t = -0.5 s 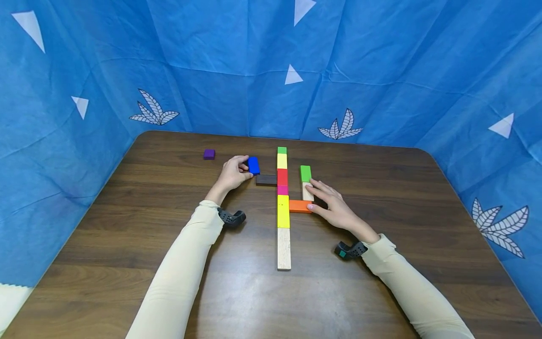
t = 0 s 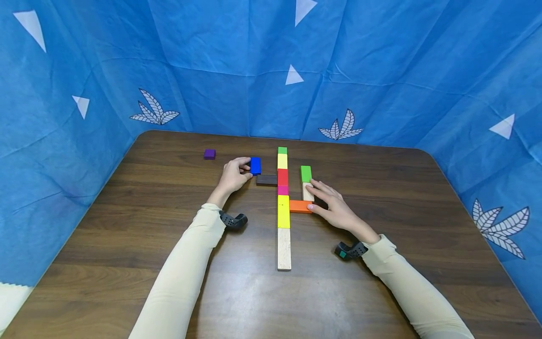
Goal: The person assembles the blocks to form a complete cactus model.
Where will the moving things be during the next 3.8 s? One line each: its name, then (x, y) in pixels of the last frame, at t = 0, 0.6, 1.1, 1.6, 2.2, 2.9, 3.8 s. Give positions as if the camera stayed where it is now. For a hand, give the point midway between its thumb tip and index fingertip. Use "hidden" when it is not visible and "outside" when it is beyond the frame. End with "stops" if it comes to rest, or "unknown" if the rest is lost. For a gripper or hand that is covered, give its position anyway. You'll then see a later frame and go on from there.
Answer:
small purple block: (210, 153) (210, 153) (210, 153) (210, 153) (210, 154) (211, 154) (253, 154)
left hand: (249, 166) (253, 168) (252, 167) (204, 148) (204, 152) (206, 151) (248, 152)

